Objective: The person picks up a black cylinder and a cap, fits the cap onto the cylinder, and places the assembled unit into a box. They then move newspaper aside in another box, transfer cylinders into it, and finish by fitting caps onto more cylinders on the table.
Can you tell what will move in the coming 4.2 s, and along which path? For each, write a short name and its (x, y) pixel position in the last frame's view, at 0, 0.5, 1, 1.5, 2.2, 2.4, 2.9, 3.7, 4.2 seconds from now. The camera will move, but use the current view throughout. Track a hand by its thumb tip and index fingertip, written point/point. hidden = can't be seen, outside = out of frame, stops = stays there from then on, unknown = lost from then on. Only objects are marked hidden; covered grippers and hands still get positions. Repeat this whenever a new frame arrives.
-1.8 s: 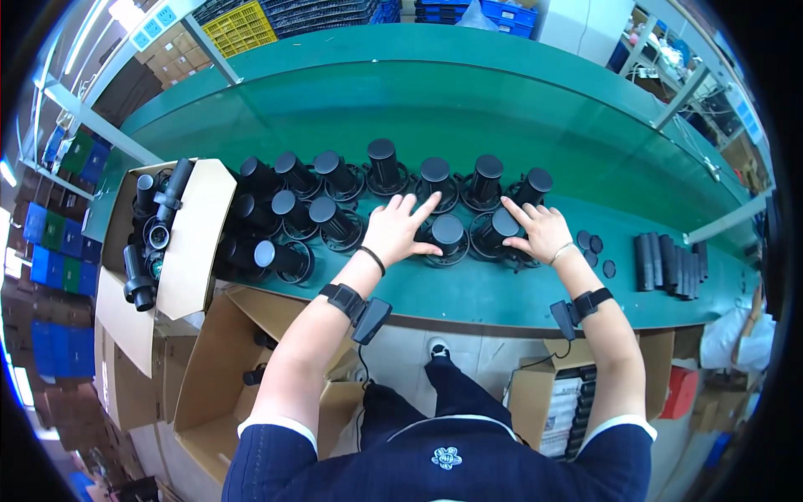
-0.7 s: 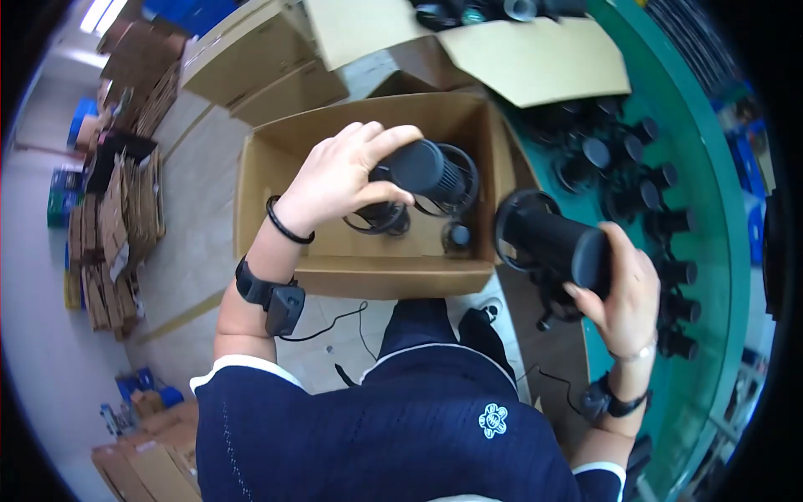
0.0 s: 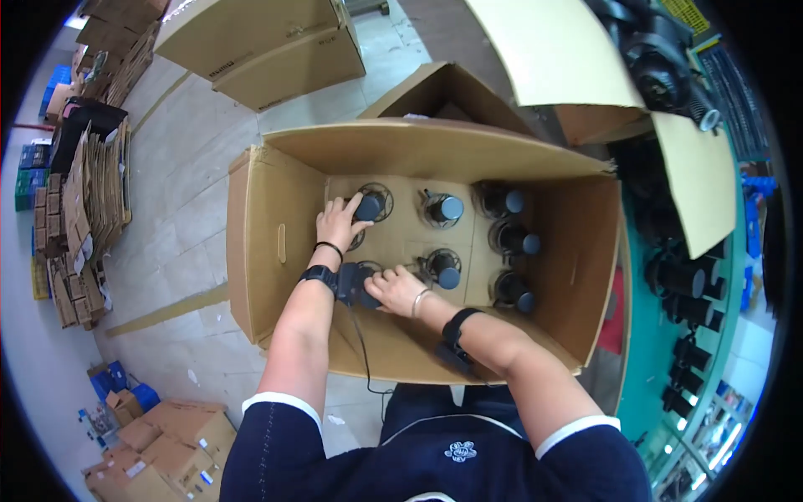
pair of black cylinder units with ring bases: (364, 211) (375, 206) (435, 200) (435, 200) (435, 200) (435, 200) hidden hidden hidden
pair of black cylinder units with ring bases: (374, 286) (396, 269) (406, 281) stops
black cylinder unit with ring base: (695, 356) (695, 356) (695, 356) (692, 363) (696, 393) (648, 377) (351, 284) (351, 272) hidden
pair of black cylinder units with ring bases: (683, 391) (683, 391) (683, 391) (681, 385) (677, 403) (671, 397) (417, 242) (421, 209) hidden
left hand: (370, 224)/(360, 196) (373, 227)/(365, 191) (581, 330)/(593, 314) (689, 379)/(714, 365) (697, 392)/(704, 389) (656, 392)/(684, 372) (354, 284)/(343, 267) (367, 282)/(356, 261) (672, 355)/(690, 332)
right hand: (383, 305)/(371, 278) (400, 291)/(391, 276) (675, 374)/(680, 366) (677, 400)/(705, 386) (688, 403)/(707, 387) (684, 414)/(711, 390) (420, 251)/(417, 208) (429, 244)/(429, 221) (722, 315)/(732, 312)

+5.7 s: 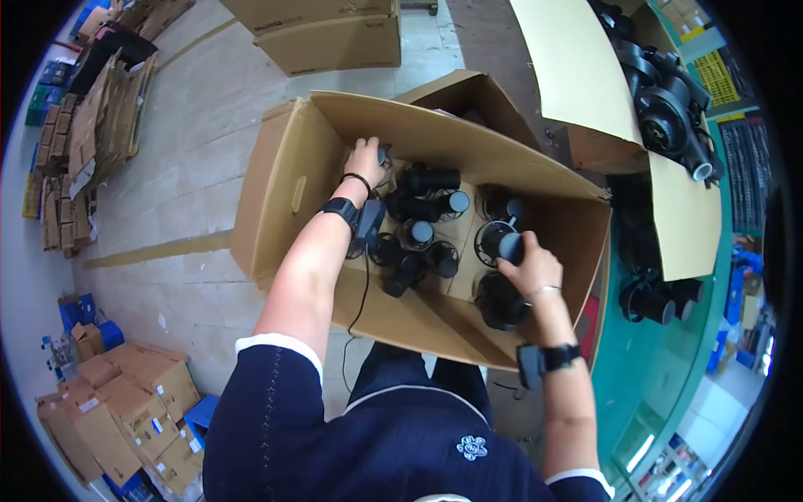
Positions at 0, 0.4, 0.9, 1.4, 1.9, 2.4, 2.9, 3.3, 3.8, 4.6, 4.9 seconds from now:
pair of black cylinder units with ring bases: (379, 166) (375, 181) (371, 179) (366, 179) hidden hidden hidden hidden hidden hidden hidden
pair of black cylinder units with ring bases: (501, 270) (478, 262) (469, 257) (467, 268) hidden hidden hidden hidden hidden hidden hidden
left hand: (383, 165)/(381, 144) (373, 176)/(372, 154) (370, 166)/(363, 145) (374, 168)/(345, 154) (461, 322)/(465, 316) outside outside outside/(575, 484) outside/(572, 490) outside/(569, 494) outside/(567, 494)
right hand: (506, 265)/(529, 240) (475, 267)/(494, 246) (466, 280)/(485, 248) (463, 294)/(489, 275) (505, 433)/(514, 412) (377, 483)/(377, 480) (420, 494)/(424, 490) outside outside outside outside

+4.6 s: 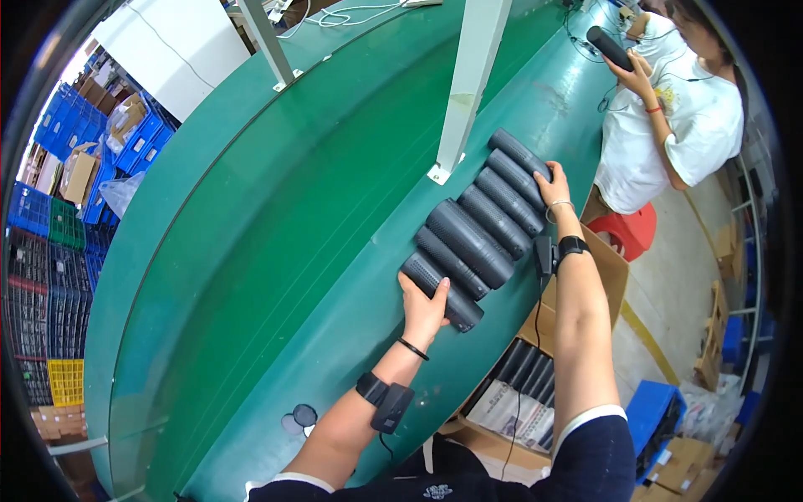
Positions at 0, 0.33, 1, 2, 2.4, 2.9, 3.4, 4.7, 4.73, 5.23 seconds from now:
row of black cylinders: (479, 231) (486, 228) (477, 230) (474, 213) (478, 212) (478, 204) (483, 197) stops
left hand: (447, 282)/(404, 269) (448, 278)/(410, 261) (432, 290)/(398, 271) (446, 257)/(422, 246) (453, 261)/(413, 247) (461, 255)/(424, 239) (454, 266)/(413, 246) (493, 429)/(487, 429) (491, 428)/(486, 428) (537, 440)/(531, 433)
right hand: (536, 171)/(547, 162) (554, 172)/(557, 157) (575, 190)/(585, 182) (500, 309)/(517, 277) (487, 233)/(500, 210) (503, 211)/(517, 187) (517, 368)/(514, 363) (525, 486)/(525, 479) (525, 487)/(525, 479) (549, 442)/(559, 441)

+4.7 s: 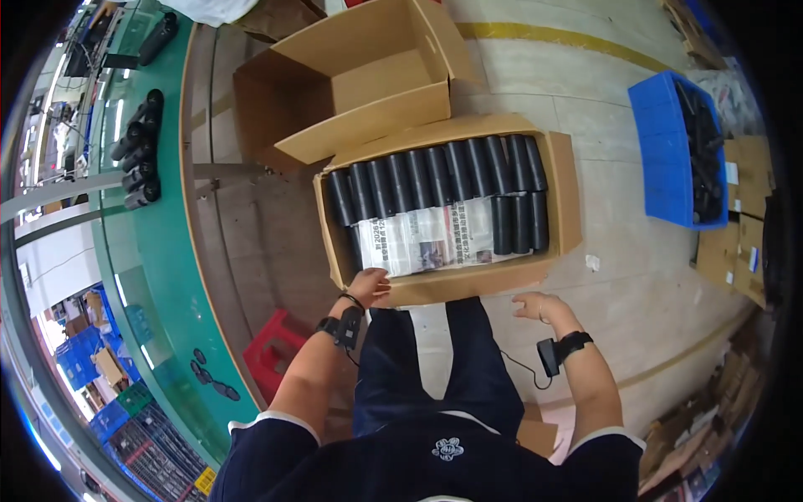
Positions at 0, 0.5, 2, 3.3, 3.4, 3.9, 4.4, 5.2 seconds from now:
bunch of black cylinders: (518, 223) (520, 228) (464, 177) (462, 206) (457, 219) (444, 243) (414, 283) (202, 408)
left hand: (385, 270)/(387, 272) (497, 239)/(489, 233) (445, 177)/(415, 173) (421, 205)/(434, 208) (424, 217)/(436, 219) (419, 240)/(437, 238) (377, 293)/(399, 281) (191, 438)/(196, 414)
right hand: (517, 314)/(517, 301) (536, 227)/(554, 217) (487, 177)/(514, 145) (505, 203)/(492, 200) (497, 216)/(484, 212) (472, 239)/(463, 232) (448, 272)/(443, 263) (181, 389)/(197, 381)

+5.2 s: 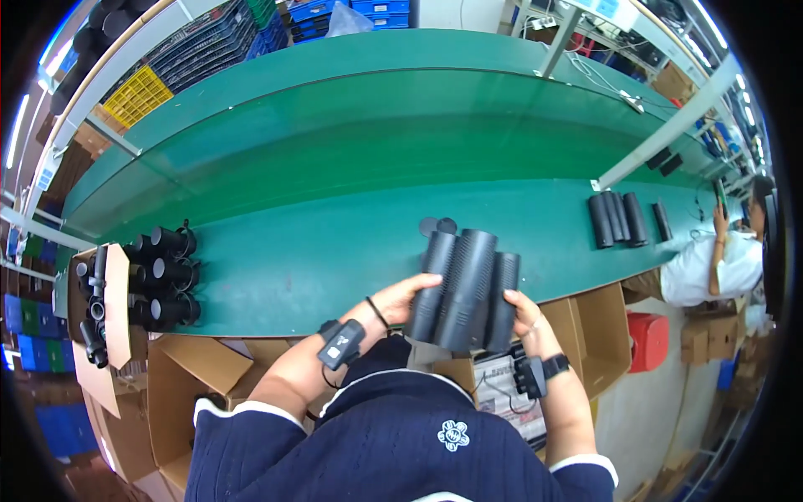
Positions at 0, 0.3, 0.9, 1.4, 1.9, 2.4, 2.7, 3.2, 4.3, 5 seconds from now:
bunch of black cylinders: (465, 291) (391, 248) (339, 255) (346, 258) (344, 259) (353, 264) (346, 267) (332, 257) stops
black perforated cylinder: hidden hidden (380, 249) (395, 247) (403, 246) (425, 224) (420, 224) (414, 226) (428, 233) (426, 228)
left hand: (438, 276)/(455, 277) (346, 233)/(358, 239) (297, 247)/(319, 246) (291, 265)/(305, 258) (293, 265)/(279, 250) (305, 264)/(282, 248) (299, 268)/(274, 253) (309, 231)/(284, 207) (431, 247)/(425, 212) (429, 246)/(424, 209)
right hand: (505, 292)/(486, 284) (429, 252)/(412, 239) (363, 240)/(363, 227) (385, 236)/(385, 227) (394, 236)/(410, 230) (422, 235)/(425, 208) (420, 242)/(420, 208) (429, 229)/(410, 204) (439, 230)/(430, 213) (423, 243)/(425, 207)

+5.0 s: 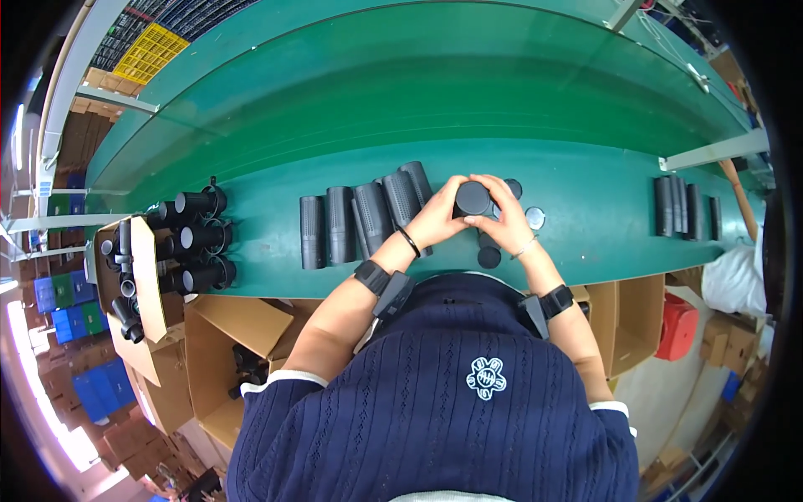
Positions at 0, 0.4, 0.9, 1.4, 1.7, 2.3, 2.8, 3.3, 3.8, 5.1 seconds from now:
black perforated cylinder: (473, 201) (471, 207) (466, 193) (47, 242) hidden (37, 119) hidden hidden hidden hidden
black perforated cylinder: (420, 183) (420, 183) (420, 183) (420, 183) (420, 183) (420, 183) (420, 183) (420, 183) (416, 196) (442, 227)
left hand: (475, 219)/(471, 177) (474, 227)/(472, 187) (475, 222)/(465, 173) (48, 299)/(32, 269) unknown
right hand: (468, 220)/(473, 176) (467, 227)/(472, 182) (475, 221)/(488, 147) (466, 218)/(456, 192) (440, 216)/(429, 190) (458, 219)/(455, 198) (460, 207)/(456, 188) (479, 223)/(476, 207) (425, 219)/(441, 204) (466, 266)/(472, 200)

